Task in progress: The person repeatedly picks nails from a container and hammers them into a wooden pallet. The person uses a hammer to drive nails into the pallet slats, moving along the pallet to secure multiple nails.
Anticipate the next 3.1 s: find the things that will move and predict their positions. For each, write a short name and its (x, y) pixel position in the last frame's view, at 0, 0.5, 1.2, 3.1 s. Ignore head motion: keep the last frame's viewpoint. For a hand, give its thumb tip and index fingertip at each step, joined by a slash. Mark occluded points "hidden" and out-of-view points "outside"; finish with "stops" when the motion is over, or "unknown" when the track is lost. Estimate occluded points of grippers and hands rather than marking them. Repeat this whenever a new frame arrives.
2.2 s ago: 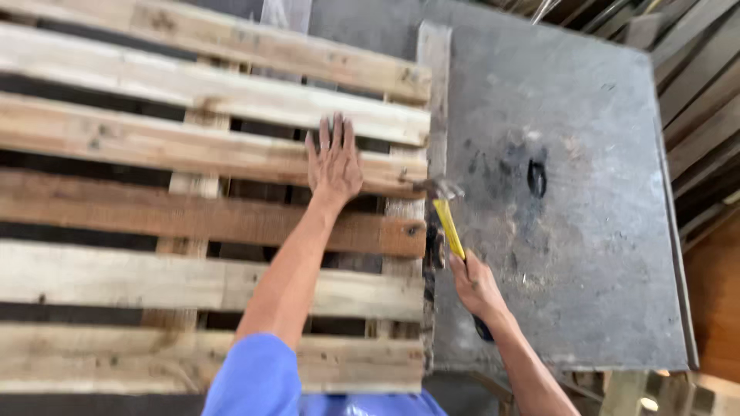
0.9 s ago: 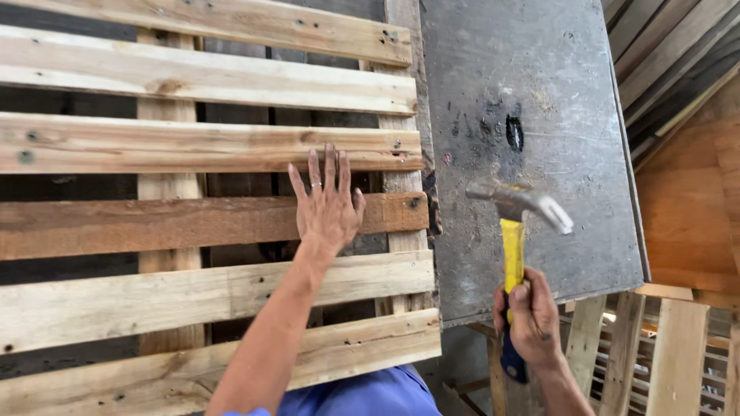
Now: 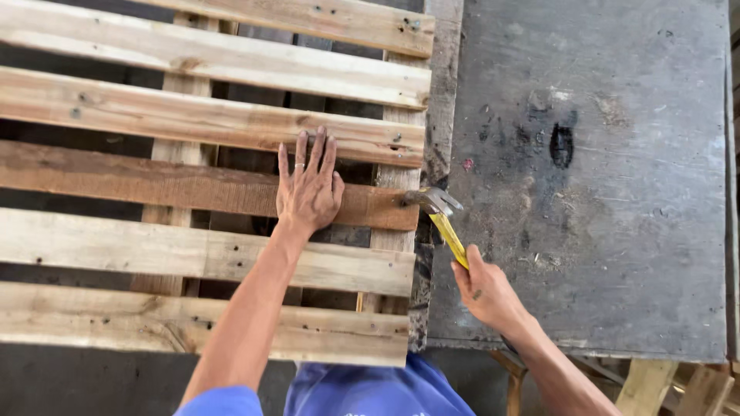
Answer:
claw hammer with yellow and black handle: (453, 243) (450, 250) (488, 243) (349, 315)
left hand: (339, 178)/(334, 139) (343, 176)/(339, 137) (364, 169)/(359, 131) outside
right hand: (462, 260)/(470, 262) (463, 255)/(470, 260) (477, 264)/(480, 276) (326, 307)/(357, 310)

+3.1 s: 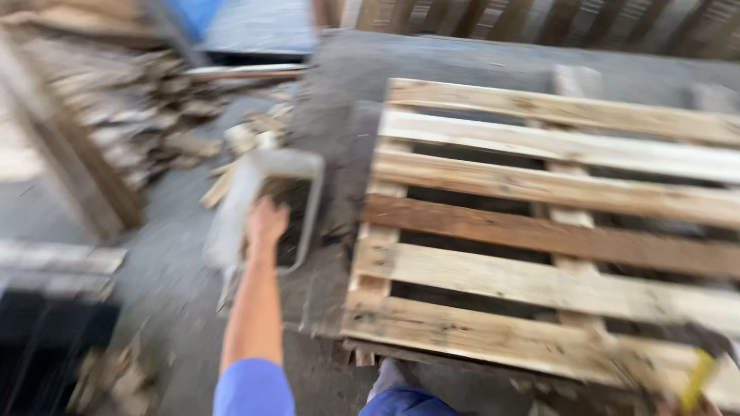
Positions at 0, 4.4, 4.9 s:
handful of dark nails: hidden (286, 214) (260, 216)
left hand: (286, 202)/(271, 199) (295, 205)/(285, 201) (244, 190)/(251, 192)

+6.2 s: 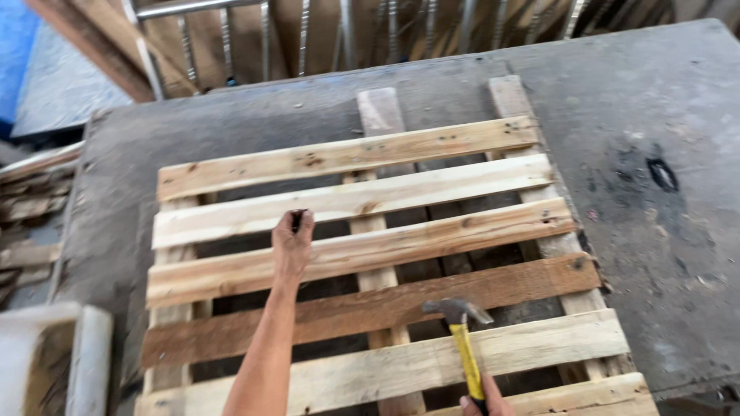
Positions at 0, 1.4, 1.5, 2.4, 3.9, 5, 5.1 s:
claw hammer with yellow and black handle: (468, 362) (437, 220) (424, 209) (471, 222) (408, 232) (431, 234) (430, 234)
handful of dark nails: (296, 220) (359, 191) (362, 190) (302, 179) (294, 188) (364, 189) (367, 191)
left hand: (310, 214)/(311, 218) (365, 188)/(362, 185) (367, 189)/(364, 185) (305, 174)/(307, 182) (294, 180)/(295, 188) (371, 190)/(370, 185) (374, 192)/(372, 187)
right hand: (464, 396)/(472, 370) (437, 250)/(435, 236) (425, 237)/(425, 224) (465, 240)/(467, 228) (400, 238)/(411, 236) (428, 255)/(443, 255) (427, 255)/(441, 255)

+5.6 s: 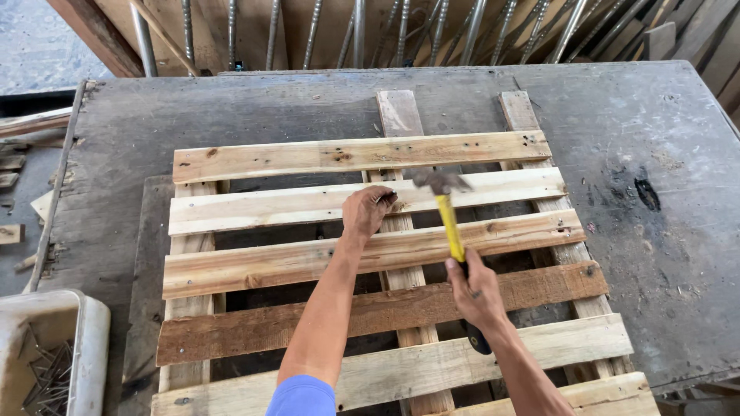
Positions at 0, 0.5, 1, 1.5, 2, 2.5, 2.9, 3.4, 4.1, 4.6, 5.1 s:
claw hammer with yellow and black handle: (453, 238) (457, 229) (443, 231) (459, 220) (465, 231) (439, 234) (431, 235) (426, 237) (465, 285) (471, 285) (471, 288)
handful of dark nails: (386, 199) (384, 195) (340, 184) (340, 186) (340, 187) (338, 184) (335, 227) (332, 264) (345, 240) (384, 226) (355, 225)
left hand: (394, 196)/(391, 192) (389, 199)/(389, 183) (336, 173)/(335, 159) (336, 174)/(337, 166) (335, 179)/(336, 170) (338, 179)/(341, 174) (319, 222)/(329, 215) (320, 244)/(334, 245) (351, 233)/(352, 229) (396, 225)/(392, 223) (370, 216)/(369, 221)
right hand: (451, 259)/(454, 262) (460, 251)/(458, 248) (444, 248)/(448, 254) (458, 243)/(460, 247) (464, 257)/(466, 267) (436, 256)/(448, 267) (434, 252)/(437, 262) (425, 256)/(437, 259) (464, 305)/(477, 312) (469, 305)/(481, 311) (470, 308)/(479, 312)

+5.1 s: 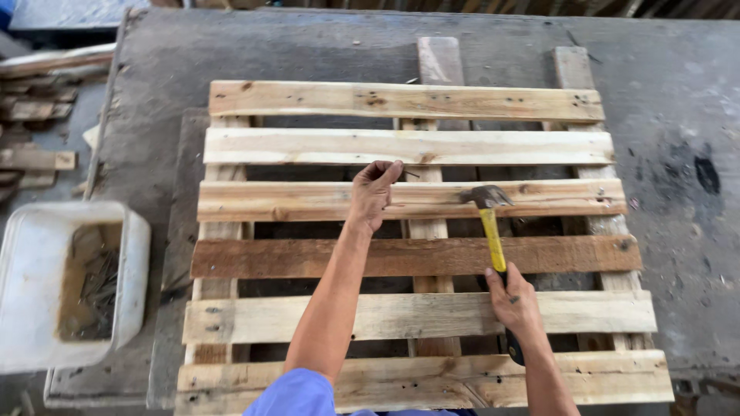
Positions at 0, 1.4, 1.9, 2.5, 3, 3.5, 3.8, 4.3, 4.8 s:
claw hammer with yellow and black handle: (495, 251) (529, 223) (537, 205) (723, 195) (732, 196) (494, 249) (486, 254) (483, 251) (504, 250)
handful of dark nails: (384, 174) (419, 187) (405, 179) (367, 170) (367, 171) (367, 169) (375, 184) (416, 190) (421, 196)
left hand: (400, 166)/(398, 171) (430, 187)/(428, 185) (417, 183)/(420, 170) (369, 160)/(369, 153) (370, 160)/(370, 156) (367, 157)/(368, 156) (367, 167)/(378, 164) (428, 190)/(424, 188) (430, 194)/(429, 193)
right hand: (491, 269)/(500, 275) (518, 261)/(511, 250) (536, 248)/(530, 248) (626, 263)/(614, 253) (626, 265)/(620, 247) (489, 277)/(501, 282) (479, 276)/(491, 280) (476, 275)/(488, 279) (498, 281)/(496, 277)

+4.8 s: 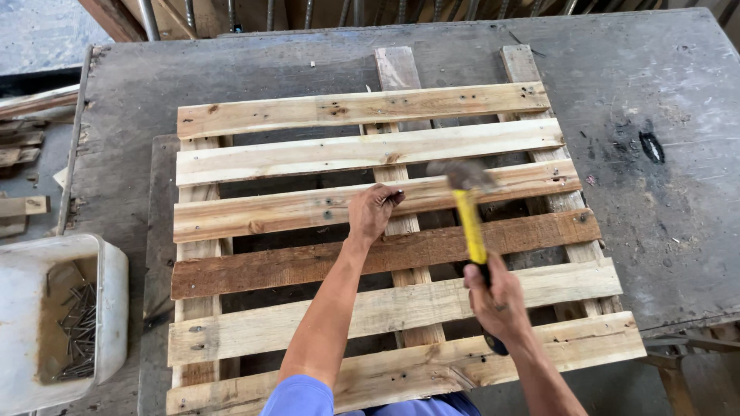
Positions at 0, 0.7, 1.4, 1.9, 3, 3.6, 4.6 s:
claw hammer with yellow and black handle: (473, 237) (668, 318) (449, 249) (451, 248) (449, 239) (489, 286) (510, 309)
handful of dark nails: (392, 198) (339, 185) (344, 183) (343, 183) (334, 203) (361, 247) (391, 229)
left hand: (401, 194)/(400, 194) (349, 186)/(340, 168) (345, 174)/(343, 170) (347, 175)/(344, 172) (321, 189)/(319, 177) (360, 228)/(365, 228) (397, 227)/(395, 223)
right hand: (470, 267)/(469, 264) (635, 310)/(608, 270) (446, 264)/(454, 265) (453, 269)/(460, 269) (455, 260)/(462, 273) (495, 311)/(482, 322) (507, 341)/(502, 338)

